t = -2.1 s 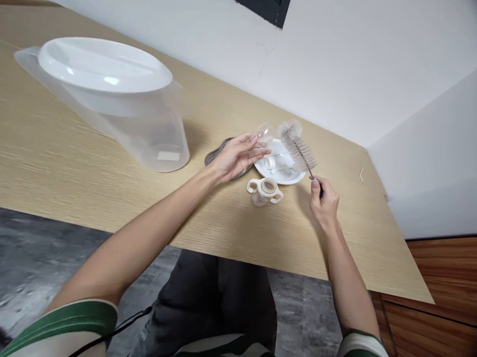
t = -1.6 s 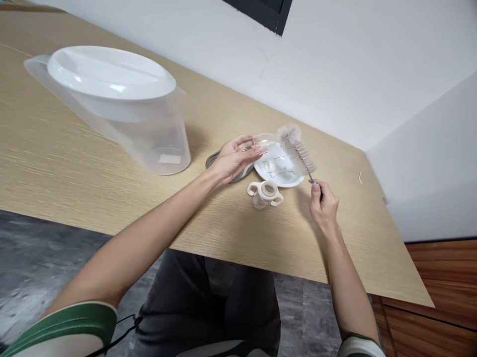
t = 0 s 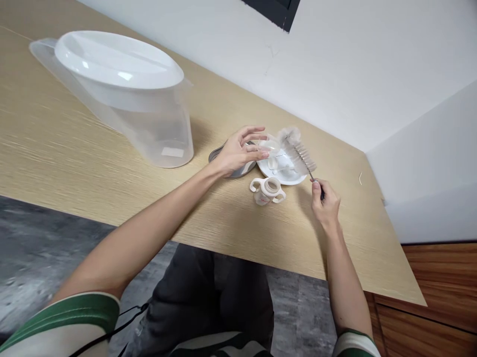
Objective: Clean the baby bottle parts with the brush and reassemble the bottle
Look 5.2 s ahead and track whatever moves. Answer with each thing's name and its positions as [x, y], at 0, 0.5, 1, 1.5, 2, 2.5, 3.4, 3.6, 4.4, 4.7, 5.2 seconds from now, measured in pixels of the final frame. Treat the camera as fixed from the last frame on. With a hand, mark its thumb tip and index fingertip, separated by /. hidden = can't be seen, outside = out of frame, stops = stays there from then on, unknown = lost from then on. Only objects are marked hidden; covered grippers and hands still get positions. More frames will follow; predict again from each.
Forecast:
bottle brush with blue handle: [306, 165] [306, 167] [297, 172] [293, 173] [291, 176] [291, 178] [291, 173] stops
clear plastic bottle cap: [265, 145] [264, 147] [259, 148] [263, 151] [265, 154] [266, 155] [262, 148] stops
left hand: [269, 159]/[265, 134] [269, 160]/[265, 133] [270, 154]/[267, 136] [272, 159]/[269, 143] [274, 168]/[273, 148] [275, 167]/[273, 149] [273, 157]/[268, 143] [272, 155]/[265, 142] [272, 154]/[265, 143] stops
right hand: [315, 186]/[310, 184] [315, 186]/[310, 184] [310, 189]/[306, 188] [307, 194]/[304, 191] [300, 193]/[306, 192] [299, 193]/[305, 193] [301, 191]/[309, 184] [306, 188]/[311, 186] [315, 182]/[318, 181] [312, 183]/[315, 178] [308, 185]/[311, 187]

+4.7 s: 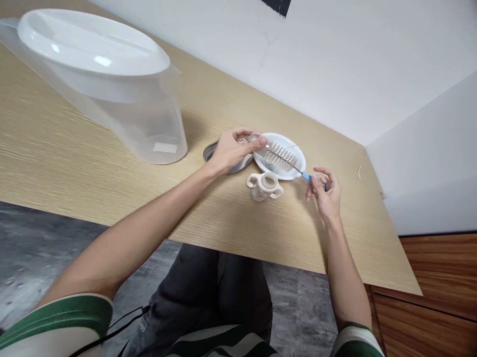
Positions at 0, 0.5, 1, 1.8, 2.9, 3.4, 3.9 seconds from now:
bottle brush with blue handle: [292, 166] [291, 165] [286, 168] [285, 169] [291, 163] [293, 160] [292, 156]
left hand: [269, 142]/[261, 137] [267, 145]/[262, 138] [266, 139]/[260, 138] [267, 142]/[263, 134] [264, 131]/[257, 137] unknown
right hand: [311, 176]/[314, 172] [307, 178]/[310, 180] [298, 182]/[303, 181] [295, 184]/[298, 192] [309, 180]/[317, 176] [324, 173]/[320, 171] [327, 174]/[328, 169]

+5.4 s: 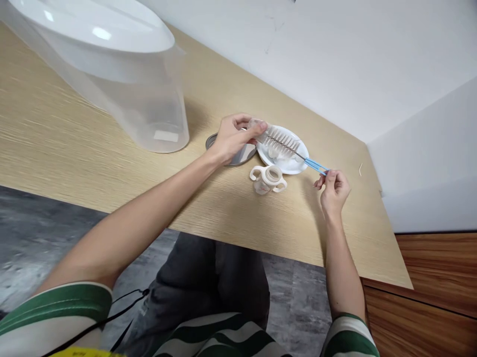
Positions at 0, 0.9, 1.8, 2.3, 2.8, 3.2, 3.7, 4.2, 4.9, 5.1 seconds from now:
bottle brush with blue handle: [294, 153] [290, 156] [291, 156] [291, 154] [288, 156] [287, 154] [290, 157] [295, 154] [292, 162] [294, 161]
left hand: [269, 126]/[261, 127] [267, 122]/[260, 129] [267, 125]/[260, 125] [267, 125]/[260, 126] [265, 121]/[258, 129] [262, 118]/[255, 128] [264, 122]/[257, 129] [267, 131]/[260, 121] [271, 131]/[262, 124] [265, 122]/[257, 116]
right hand: [332, 171]/[324, 180] [321, 172]/[318, 174] [325, 171]/[318, 182] [322, 171]/[318, 180] [324, 171]/[328, 172] [316, 174]/[319, 169] [317, 172]/[316, 171] [319, 173]/[322, 170] [303, 180]/[306, 176] [308, 178]/[303, 180]

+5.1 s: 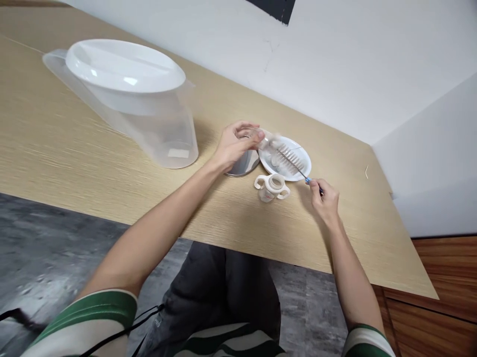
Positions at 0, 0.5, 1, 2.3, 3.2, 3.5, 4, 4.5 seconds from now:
bottle brush with blue handle: [296, 167] [313, 155] [310, 158] [327, 148] [328, 151] [314, 154] [311, 157] [302, 160]
clear plastic bottle cap: [256, 136] [241, 142] [236, 147] hidden hidden hidden hidden hidden
white bottle collar ring: [276, 160] [276, 160] [276, 160] [280, 160] [272, 144] [270, 142] stops
left hand: [265, 133]/[258, 127] [250, 148]/[246, 139] [246, 149]/[245, 140] [278, 156]/[275, 151] [268, 154]/[263, 132] [269, 156]/[257, 126] [270, 155]/[249, 117] [273, 156]/[253, 122]
right hand: [311, 182]/[307, 184] [327, 175]/[316, 180] [326, 175]/[316, 180] [331, 172]/[330, 170] [332, 172]/[330, 169] [319, 176]/[316, 174] [316, 178]/[314, 169] [312, 179]/[309, 171]

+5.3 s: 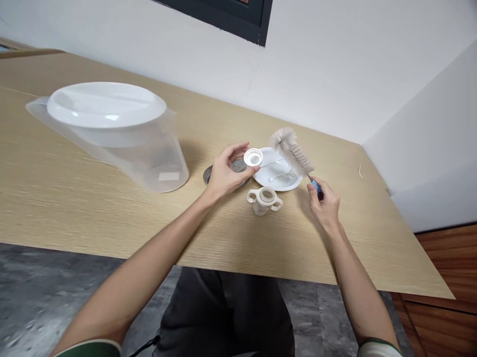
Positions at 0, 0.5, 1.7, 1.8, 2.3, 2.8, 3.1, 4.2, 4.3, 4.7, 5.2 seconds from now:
bottle brush with blue handle: [302, 166] [304, 164] [301, 167] [291, 169] [295, 169] [294, 170] [290, 172] [300, 167] [302, 166] [298, 168] [293, 169]
white bottle collar ring: [253, 158] [255, 159] [255, 158] [256, 158] [258, 159] [260, 165] [256, 160] stops
left hand: [260, 170]/[250, 146] [261, 172]/[255, 152] [256, 164]/[255, 149] [255, 164]/[255, 149] [260, 174]/[255, 152] [260, 178]/[253, 153] [260, 173]/[254, 153] [256, 163]/[251, 154] [256, 162]/[251, 154] [252, 158]/[255, 156] [257, 167]/[251, 155]

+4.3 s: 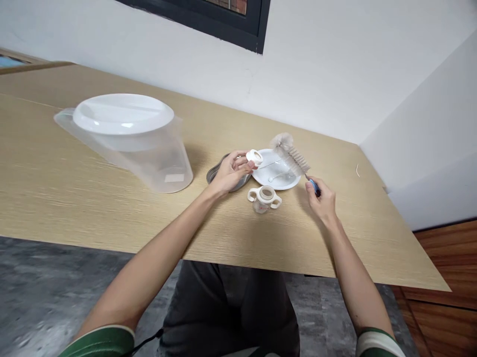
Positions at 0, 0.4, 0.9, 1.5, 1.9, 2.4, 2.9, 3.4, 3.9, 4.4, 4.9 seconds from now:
bottle brush with blue handle: [299, 166] [295, 168] [291, 169] [288, 172] [288, 174] [290, 172] [290, 172] [290, 174] stops
left hand: [255, 163]/[251, 156] [252, 159]/[254, 157] [257, 167]/[250, 156] [260, 175]/[248, 163] [258, 166]/[257, 155] [260, 175]/[255, 159] stops

